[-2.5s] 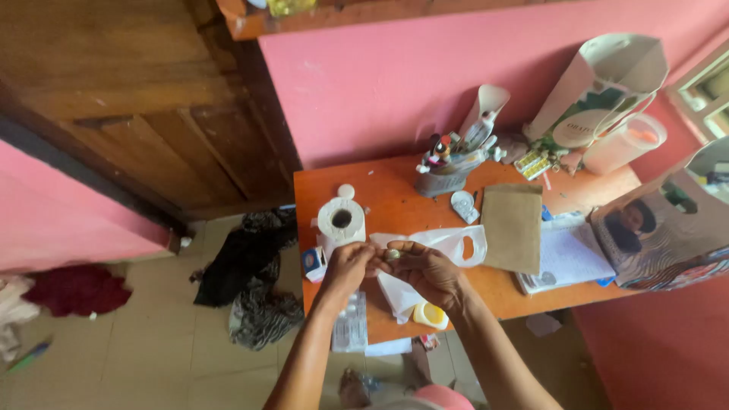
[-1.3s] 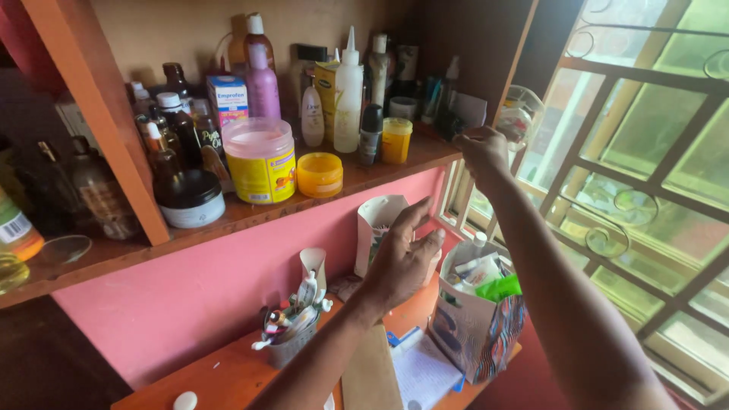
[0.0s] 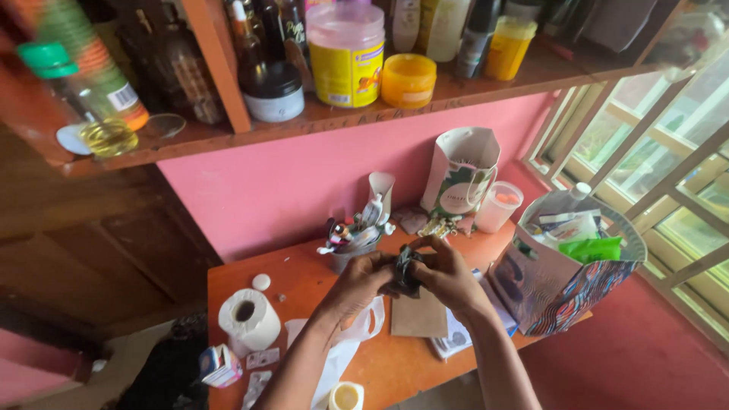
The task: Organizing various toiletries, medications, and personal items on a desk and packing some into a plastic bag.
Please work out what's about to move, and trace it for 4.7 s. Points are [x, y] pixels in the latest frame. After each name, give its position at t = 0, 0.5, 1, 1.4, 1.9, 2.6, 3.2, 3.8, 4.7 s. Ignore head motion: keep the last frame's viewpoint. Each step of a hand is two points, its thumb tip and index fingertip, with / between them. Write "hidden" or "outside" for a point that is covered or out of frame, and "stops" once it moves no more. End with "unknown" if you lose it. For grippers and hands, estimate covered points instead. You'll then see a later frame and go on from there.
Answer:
black plastic bag: [406, 271] [333, 313] [345, 309] [338, 309] [342, 322] [359, 319] [393, 292] [400, 347] [386, 375]
left hand: [398, 267]/[410, 268] [329, 308]/[339, 298] [335, 322]/[330, 314] [319, 308]/[312, 304] [338, 284]/[337, 289] [352, 348]/[350, 333] [386, 294]/[389, 287] [393, 328]/[409, 324] [366, 368]/[379, 358]
right hand: [410, 262]/[407, 252] [348, 296]/[351, 302] [345, 302]/[346, 305] [366, 317]/[375, 313] [353, 313]/[355, 308] [365, 314]/[367, 315] [384, 241]/[382, 251] [409, 322]/[415, 325] [399, 387]/[400, 379]

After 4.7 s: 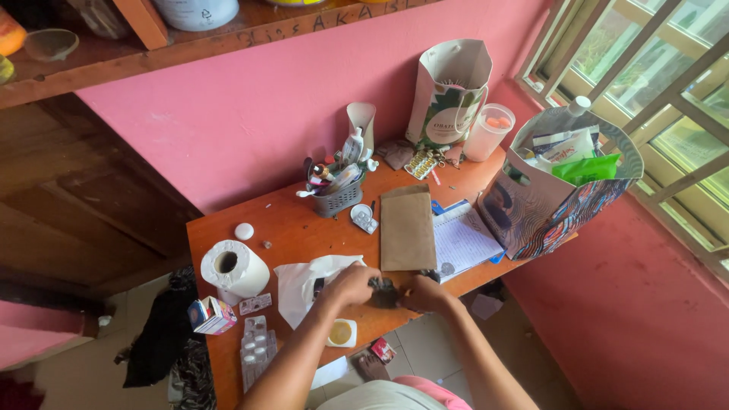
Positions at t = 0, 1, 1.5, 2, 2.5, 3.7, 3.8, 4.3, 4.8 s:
black plastic bag: [387, 293] [408, 287] [410, 252] [435, 223] [435, 209] [450, 195] [461, 196] [471, 160] [515, 139]
left hand: [368, 288]/[380, 278] [383, 286]/[383, 278] [413, 279]/[425, 230] [391, 223]/[400, 220] [437, 192]/[448, 189] [435, 186]/[448, 182] [449, 192]/[455, 177] [474, 167]/[480, 170] [517, 156]/[490, 120]
right hand: [400, 303]/[401, 296] [389, 305]/[385, 265] [400, 243]/[396, 243] [443, 245]/[441, 224] [433, 205]/[411, 209] [440, 214]/[458, 190] [458, 210]/[467, 194] [482, 198]/[485, 171] [482, 191]/[491, 137]

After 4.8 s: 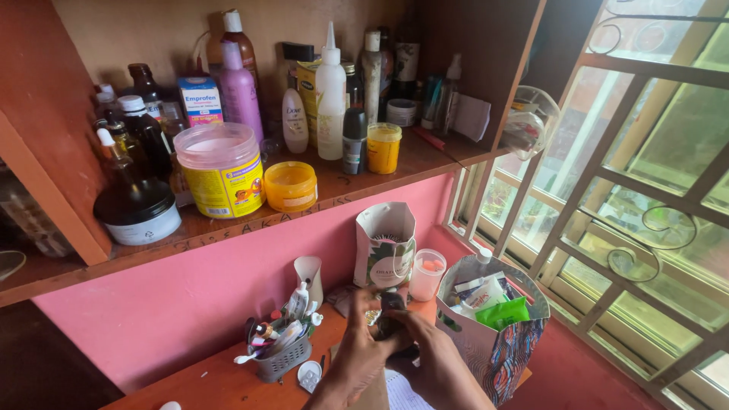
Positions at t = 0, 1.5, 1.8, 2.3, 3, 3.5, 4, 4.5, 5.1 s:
black plastic bag: [393, 325] [452, 135] stops
clear spray bottle with gold cap: hidden hidden hidden hidden [256, 78] [333, 113] [308, 186] [214, 212] [107, 164]
left hand: [409, 329]/[386, 294] [330, 245]/[308, 209] [328, 243]/[300, 208] [316, 236]/[298, 212] [313, 237]/[300, 214] [323, 227]/[302, 213] [301, 201]/[288, 188] [202, 232]/[167, 191] [156, 268]/[89, 236]
right hand: [388, 364]/[388, 309] [389, 138]/[398, 127] [368, 163]/[389, 117] [267, 136]/[256, 127] [256, 101]/[235, 66] [364, 128]/[370, 107] [346, 224]/[349, 217] [193, 191]/[170, 150] [60, 115]/[46, 79]

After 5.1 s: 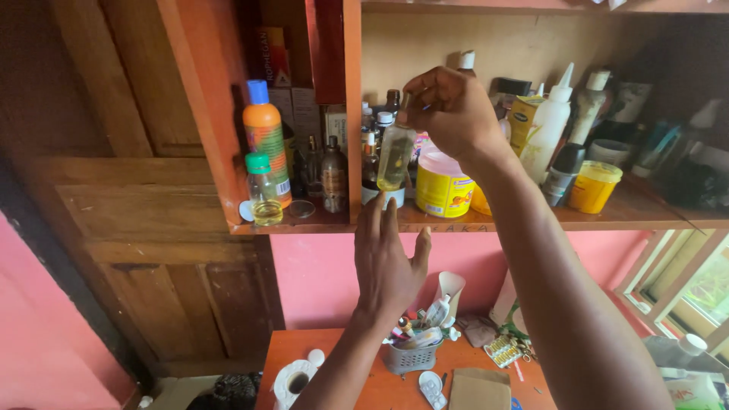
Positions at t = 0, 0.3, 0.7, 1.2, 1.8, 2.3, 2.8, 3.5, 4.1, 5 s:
clear spray bottle with gold cap: [394, 154] [390, 137] [384, 149] [369, 160] [378, 162] stops
small orange jar: [481, 202] [481, 202] [481, 202] [481, 202] [481, 202] [481, 202] [481, 202] [481, 202] [505, 186] [519, 187]
left hand: [424, 230]/[393, 196] [425, 236]/[390, 200] [425, 230]/[392, 190] [407, 222]/[390, 185] [479, 234]/[475, 212] [527, 244]/[517, 214] [531, 250]/[516, 222] [519, 247]/[512, 227] [485, 195]/[446, 147] [473, 187]/[440, 139]
right hand: [404, 117]/[406, 94] [396, 96]/[407, 82] [390, 113]/[386, 103] [368, 138]/[367, 127] [453, 116]/[448, 109] [520, 146]/[503, 128] [500, 136]/[493, 130] [496, 172]/[496, 146] [492, 198]/[519, 162] [488, 173]/[487, 168]

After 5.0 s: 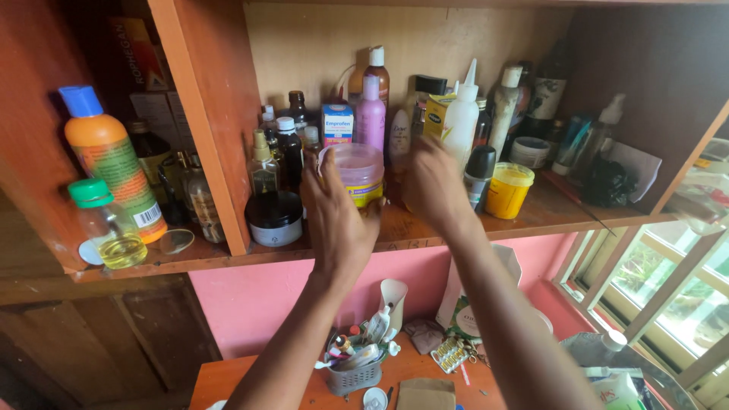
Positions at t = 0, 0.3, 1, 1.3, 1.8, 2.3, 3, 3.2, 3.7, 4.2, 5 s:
black plastic bag: [606, 182] [606, 182] [606, 182] [606, 182] [632, 165] [437, 384] [355, 403] [355, 403] outside outside outside
small silvery object: hidden hidden [605, 65] [629, 112] [658, 168] hidden hidden hidden hidden hidden hidden
left hand: [376, 200]/[327, 148] [406, 217]/[401, 213] [479, 252]/[468, 204] [568, 308]/[559, 264] [537, 313]/[535, 279] [430, 374]/[440, 357] outside/[356, 406] outside/[354, 404] outside outside outside
right hand: [399, 180]/[397, 175] [378, 184]/[368, 170] [600, 68]/[595, 73] [663, 151]/[658, 159] [643, 164]/[659, 162] [443, 385]/[443, 370] [371, 405]/[372, 408] outside outside outside outside

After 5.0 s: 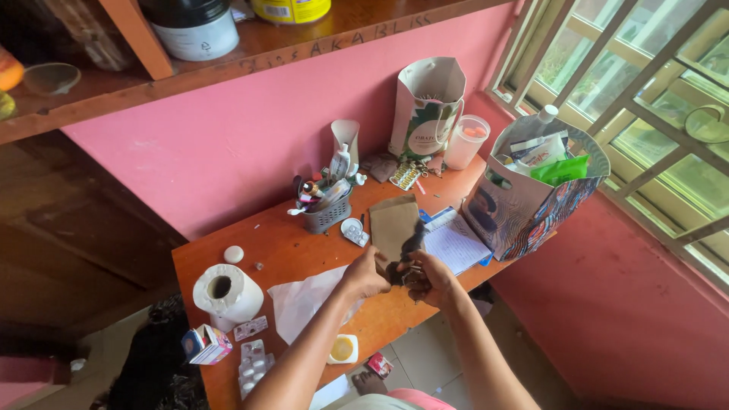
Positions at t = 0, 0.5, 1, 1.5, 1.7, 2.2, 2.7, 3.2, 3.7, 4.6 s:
black plastic bag: [403, 260] [397, 270] [397, 290] [384, 275] [380, 271] [378, 277] [388, 289] [378, 286] [382, 285] [423, 230]
left hand: [387, 287]/[382, 260] [393, 268]/[398, 264] [379, 268]/[388, 270] [384, 258]/[379, 259] [364, 245]/[360, 246] [383, 261]/[367, 256] [381, 278]/[365, 273] [377, 274]/[372, 275] [372, 275]/[366, 269] [378, 217]/[386, 214]
right hand: [410, 254]/[405, 269] [396, 273]/[397, 272] [405, 264]/[404, 269] [398, 279]/[403, 283] [414, 285]/[416, 291] [401, 287]/[400, 282] [406, 275]/[414, 280] [390, 281]/[386, 280] [405, 280]/[408, 278] [433, 230]/[425, 232]

